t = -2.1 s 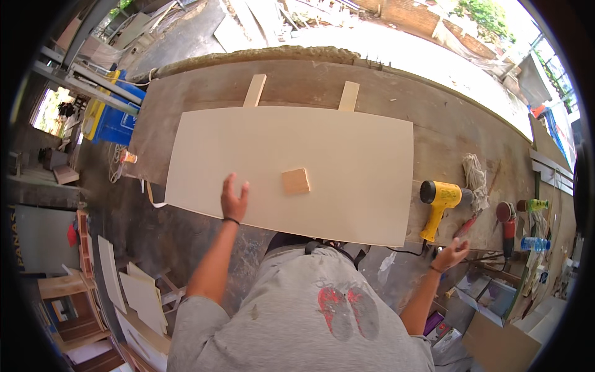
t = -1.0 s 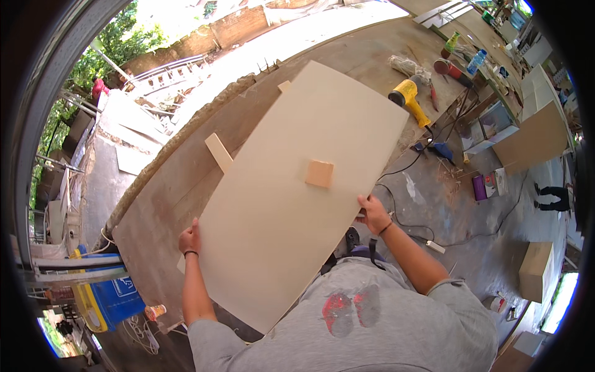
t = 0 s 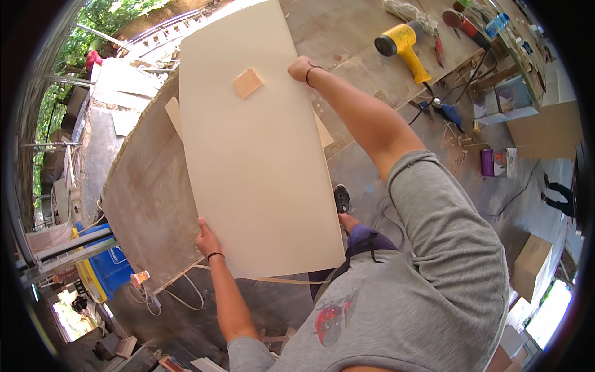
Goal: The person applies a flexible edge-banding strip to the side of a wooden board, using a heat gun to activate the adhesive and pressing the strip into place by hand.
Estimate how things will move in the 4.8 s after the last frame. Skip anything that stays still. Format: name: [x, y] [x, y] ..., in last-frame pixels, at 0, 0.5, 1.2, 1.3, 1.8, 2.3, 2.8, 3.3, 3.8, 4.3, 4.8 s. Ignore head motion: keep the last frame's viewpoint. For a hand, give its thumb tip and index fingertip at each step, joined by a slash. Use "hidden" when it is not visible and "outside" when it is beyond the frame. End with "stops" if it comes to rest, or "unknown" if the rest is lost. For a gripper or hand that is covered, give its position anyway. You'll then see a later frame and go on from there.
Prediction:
large cream laminated board: [253, 144] [257, 164] [272, 157] [272, 158] [286, 155] stops
flexible edge-banding strip: [284, 281] [270, 282] [337, 256] [338, 257] [329, 257] [330, 249] [327, 245] [314, 244] [303, 248] stops
left hand: [199, 216]/[213, 235] [214, 234]/[217, 241] [235, 232]/[241, 227] [235, 232]/[240, 226] [348, 236]/[366, 207] [368, 211]/[381, 205] [382, 206]/[372, 194] [382, 203]/[368, 189] stops
right hand: [294, 79]/[296, 75] [340, 226]/[340, 215] [380, 207]/[373, 202] [382, 209]/[375, 203] [379, 216]/[373, 209] [379, 217]/[376, 208] [380, 215]/[369, 217] [377, 213]/[365, 219] [367, 219]/[353, 227] [366, 219]/[349, 227] [359, 220]/[338, 232]

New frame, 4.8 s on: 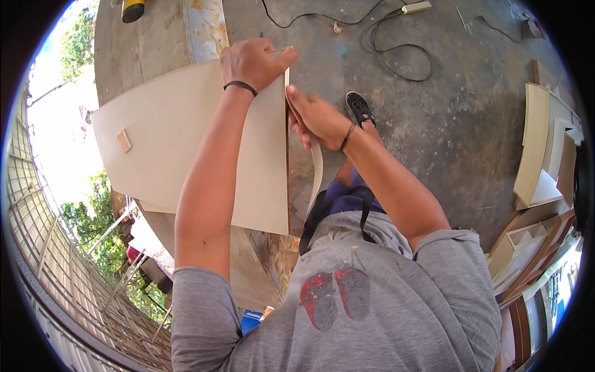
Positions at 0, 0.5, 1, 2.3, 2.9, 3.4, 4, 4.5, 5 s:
flexible edge-banding strip: [318, 169] [304, 165] [308, 163] [299, 167] [298, 184] [297, 189] [299, 200] [301, 245] [308, 246]
left hand: [289, 54]/[266, 65] [289, 60]/[270, 57] [291, 62]/[267, 42] [305, 216]/[303, 222] [300, 216]/[299, 223] stops
right hand: [288, 91]/[293, 125] [288, 104]/[283, 124] [297, 72]/[273, 35] [297, 96]/[295, 100] [296, 96]/[294, 99] [295, 96]/[293, 97] [293, 150]/[291, 150] [294, 195]/[282, 204] [292, 196]/[276, 218]

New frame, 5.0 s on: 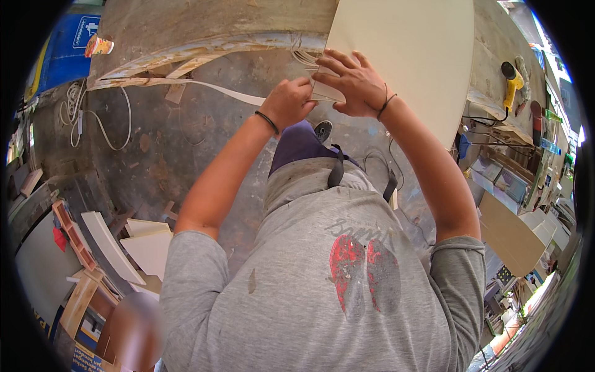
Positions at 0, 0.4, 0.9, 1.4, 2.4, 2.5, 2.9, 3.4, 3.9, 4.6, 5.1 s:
flexible edge-banding strip: [246, 98] [245, 92] [234, 89] [270, 85] [221, 89] stops
yellow heat gun: [514, 79] [514, 79] [514, 79] [514, 79] [514, 79] [514, 79] [514, 79] [514, 79] [506, 105] [462, 195] [456, 203]
left hand: [316, 102]/[306, 98] [316, 100]/[306, 96] [306, 94]/[296, 89] [251, 89]/[246, 89] [302, 99]/[325, 61] [300, 98]/[325, 62] [284, 96]/[314, 61] [266, 102]/[262, 72] [257, 87]/[268, 88] [274, 77]/[281, 79] [288, 72]/[298, 76]
right hand: [339, 100]/[317, 76] [339, 98]/[317, 76] [325, 98]/[314, 85] [319, 97]/[312, 91] [368, 127]/[384, 101] [376, 130]/[392, 104] [437, 153]/[440, 132] [495, 96]/[504, 92] [505, 95]/[507, 97] [443, 210]/[438, 201] [432, 212]/[428, 203]

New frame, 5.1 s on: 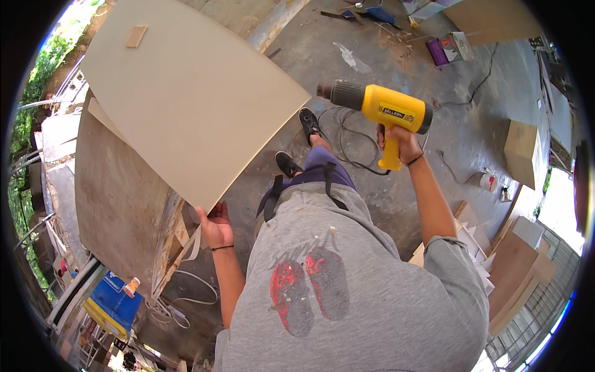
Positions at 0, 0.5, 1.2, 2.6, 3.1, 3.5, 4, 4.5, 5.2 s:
yellow heat gun: [389, 107] [381, 124] [383, 102] [371, 133] [356, 151] [356, 151] [303, 191] [281, 210] [332, 168]
left hand: [197, 209]/[205, 199] [201, 207]/[207, 200] [199, 201]/[208, 194] [203, 196]/[212, 190] [230, 201]/[210, 200] [221, 193]/[199, 176] [210, 208]/[196, 188] [207, 212]/[193, 190] [209, 209]/[196, 194]
right hand: [389, 135]/[379, 131] [378, 148]/[370, 143] [381, 126]/[374, 127] [362, 155]/[357, 150] [349, 171]/[345, 161] [343, 173]/[340, 157] [316, 172]/[301, 180] [294, 204]/[287, 201] [332, 180]/[329, 166]

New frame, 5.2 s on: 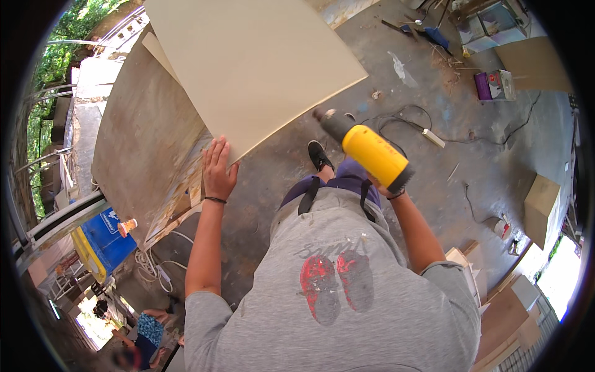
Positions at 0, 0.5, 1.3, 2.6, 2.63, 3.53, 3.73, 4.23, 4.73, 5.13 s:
yellow heat gun: [370, 153] [377, 153] [431, 127] [437, 95] [436, 92] [425, 83] [426, 90] [427, 91] [425, 118] [425, 123]
left hand: [236, 163]/[228, 143] [239, 160]/[229, 143] [250, 153]/[231, 142] [237, 158]/[241, 155] [237, 158]/[241, 155] [233, 161]/[237, 159] [232, 161]/[237, 159] [232, 160]/[237, 157] [237, 156]/[241, 152] [233, 156]/[240, 153]
right hand: [365, 168]/[365, 153] [371, 169]/[373, 155] [417, 148]/[415, 141] [442, 116]/[432, 113] [442, 114]/[432, 111] [433, 104]/[424, 101] [434, 110]/[427, 106] [432, 114]/[423, 108] [422, 139]/[416, 131] [414, 144]/[412, 135]

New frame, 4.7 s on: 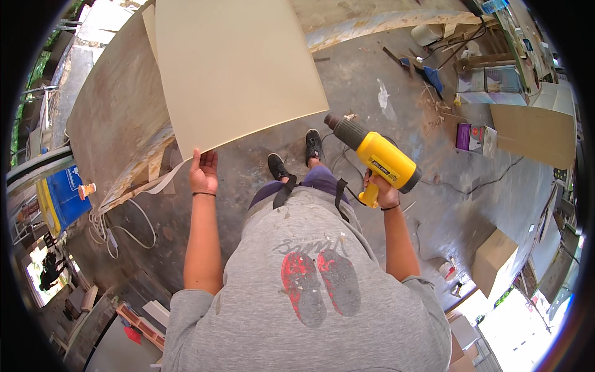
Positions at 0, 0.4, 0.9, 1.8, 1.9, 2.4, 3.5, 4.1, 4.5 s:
yellow heat gun: [382, 159] [380, 163] [337, 174] [259, 184] [275, 184] [342, 177] [377, 163] [384, 145] [362, 168]
left hand: [194, 150]/[200, 147] [191, 149]/[198, 147] [193, 149]/[199, 146] [190, 159]/[178, 134] [195, 156]/[187, 129] [197, 152]/[189, 130] [237, 137]/[236, 111] [233, 139]/[235, 109] [216, 145]/[218, 119]
right hand: [372, 179]/[369, 169] [363, 181]/[364, 171] [322, 190]/[325, 181] [274, 177]/[262, 175] [297, 170]/[276, 171] [325, 190]/[332, 178] [366, 183]/[363, 175] [375, 168]/[374, 161] [348, 184]/[349, 179]

